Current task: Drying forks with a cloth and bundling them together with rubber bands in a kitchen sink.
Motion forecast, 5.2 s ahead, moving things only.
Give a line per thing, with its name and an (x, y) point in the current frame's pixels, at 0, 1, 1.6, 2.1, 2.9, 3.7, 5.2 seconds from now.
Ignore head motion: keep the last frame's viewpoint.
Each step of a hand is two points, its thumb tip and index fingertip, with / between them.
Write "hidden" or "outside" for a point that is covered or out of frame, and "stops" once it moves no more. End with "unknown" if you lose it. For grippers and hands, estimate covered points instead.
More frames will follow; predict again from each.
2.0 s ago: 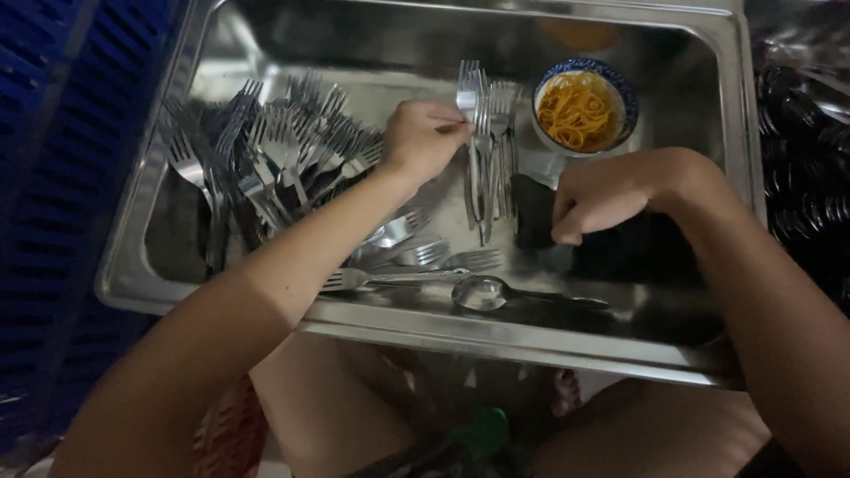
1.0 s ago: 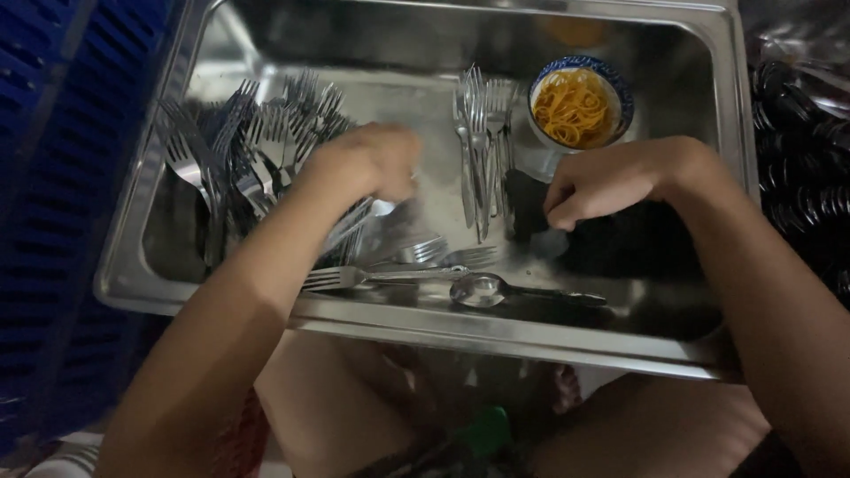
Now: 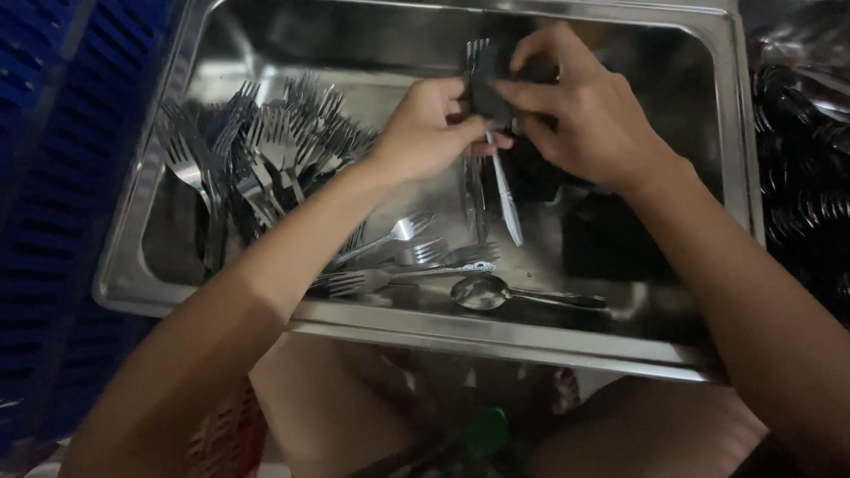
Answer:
dark green cloth: (545, 146) (527, 153) (520, 170) (544, 197) (553, 207) (610, 218) (633, 203)
steel fork: (493, 143) (532, 157) (482, 130) (505, 159) (524, 172) (469, 160) (417, 91)
left hand: (493, 121)/(503, 111) (478, 72)/(497, 100) (426, 42)/(449, 61) (487, 59)/(501, 71) (488, 73)/(499, 91) (467, 89)/(456, 83) (426, 72)/(455, 74)
right hand: (525, 111)/(493, 86) (498, 157)/(490, 98) (513, 183)/(469, 141) (512, 146)/(495, 137) (519, 173)/(505, 163) (606, 157)/(648, 154) (463, 166)/(508, 190)

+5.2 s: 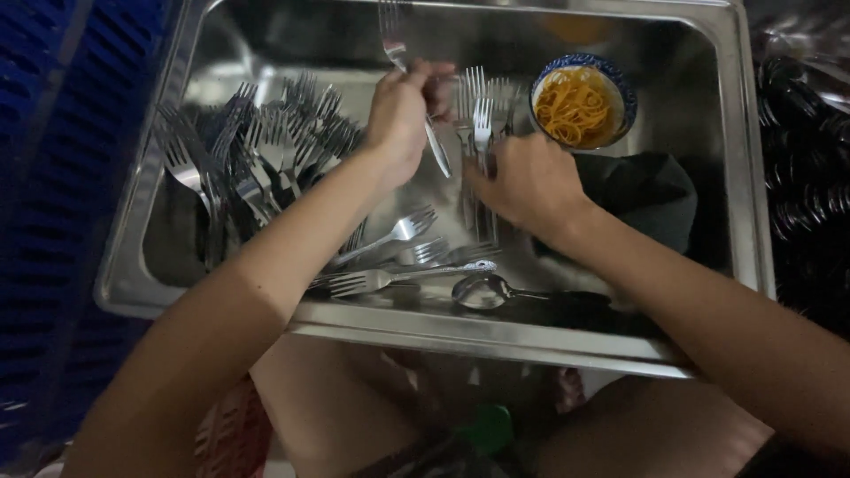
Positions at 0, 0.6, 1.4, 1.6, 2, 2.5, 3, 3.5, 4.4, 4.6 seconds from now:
steel fork: (413, 90) (430, 101) (423, 96) (414, 94) (445, 100) (458, 112) (427, 97) stops
steel fork: hidden hidden (499, 165) (503, 159) (471, 110) (466, 114) hidden hidden hidden hidden
steel fork: hidden hidden hidden hidden hidden hidden hidden (496, 165) (503, 159) (508, 113)
left hand: (422, 71)/(451, 73) (419, 64)/(470, 83) (408, 58)/(462, 72) (397, 60)/(451, 67) (439, 53)/(490, 70) (466, 68)/(486, 93) (396, 43)/(432, 94) (384, 40)/(420, 95) (399, 45)/(420, 90) (406, 51)/(430, 88)
right hand: (461, 166)/(506, 188) (474, 202)/(509, 195) (488, 184)/(513, 180) (509, 163)/(526, 174) (473, 119)/(476, 103) (465, 124)/(480, 107) (447, 165)/(473, 184) (484, 182)/(511, 186) (493, 160)/(517, 162) (493, 134)/(506, 116)

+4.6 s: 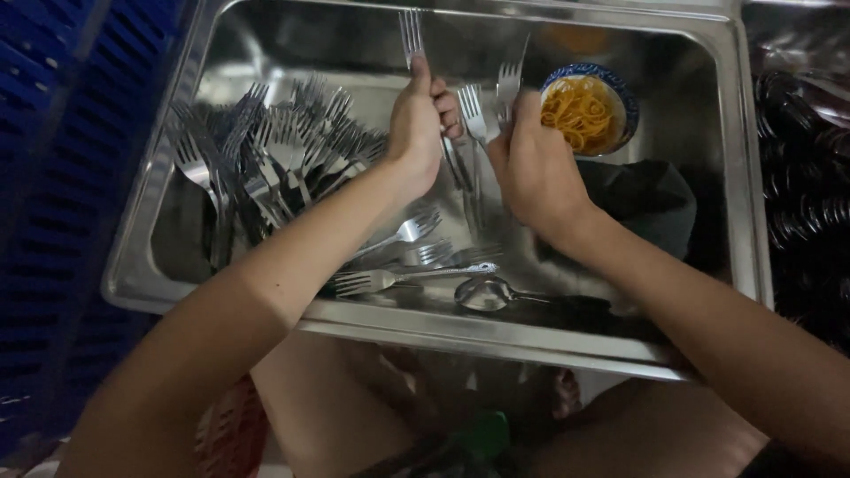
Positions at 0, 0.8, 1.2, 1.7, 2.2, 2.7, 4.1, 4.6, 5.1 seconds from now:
steel fork: (432, 104) (450, 113) (446, 104) (447, 104) (451, 108) stops
steel fork: (515, 119) (458, 113) hidden hidden hidden hidden hidden hidden hidden
steel fork: (490, 155) (490, 155) (490, 155) (490, 155) (490, 155) (490, 155) (503, 155) (510, 159) (508, 185)
left hand: (417, 57)/(439, 93) (448, 76)/(478, 91) (431, 64)/(466, 89) (431, 59)/(463, 93) (442, 57)/(462, 92) (450, 59)/(464, 92) (441, 62)/(469, 92) stops
right hand: (501, 139)/(513, 122) (460, 162)/(457, 94) (458, 175)/(466, 172) (466, 164)/(475, 179) (506, 180)/(520, 174) (506, 182)/(516, 173) (511, 175)/(516, 158) (506, 165)/(511, 163) (491, 180)/(513, 181)

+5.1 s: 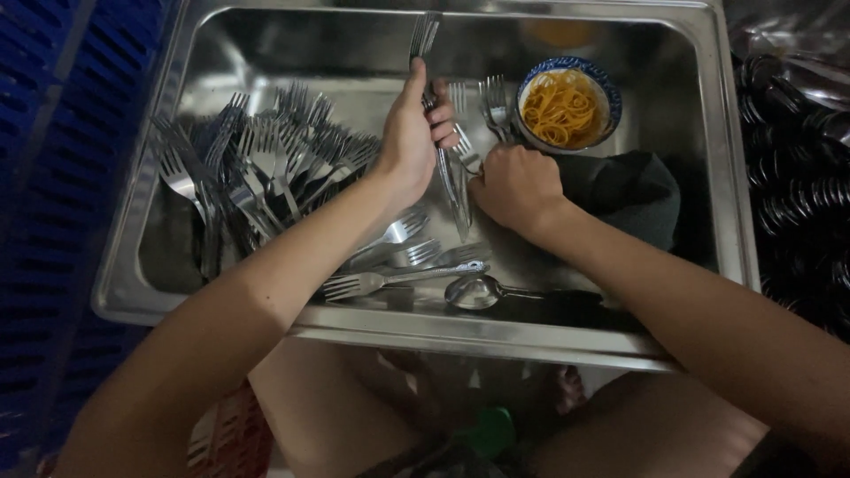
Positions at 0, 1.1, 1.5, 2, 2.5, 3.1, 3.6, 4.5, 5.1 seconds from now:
steel fork: (433, 112) (432, 120) (417, 119) (404, 107) (403, 108) (420, 107) (383, 90) (395, 105) (396, 103)
steel fork: (489, 183) (474, 103) (423, 112) hidden hidden hidden hidden hidden hidden
steel fork: (464, 159) (464, 159) (464, 159) (464, 159) (453, 163) (445, 106) hidden hidden hidden
steel fork: hidden hidden hidden (451, 158) (451, 158) (451, 158) (452, 153) (412, 107) hidden
left hand: (415, 62)/(443, 93) (423, 73)/(439, 102) (422, 88)/(435, 100) (405, 68)/(408, 75) (376, 50)/(409, 83) (431, 55)/(440, 79) (358, 39)/(382, 58) (406, 34)/(407, 64) (377, 44)/(400, 75)
right hand: (478, 179)/(500, 178) (484, 121)/(474, 89) (444, 141)/(428, 116) (456, 181)/(478, 173) (457, 176)/(471, 172) (454, 132)/(444, 117) (459, 176)/(474, 151) (455, 133)/(451, 122) (497, 169)/(493, 157)

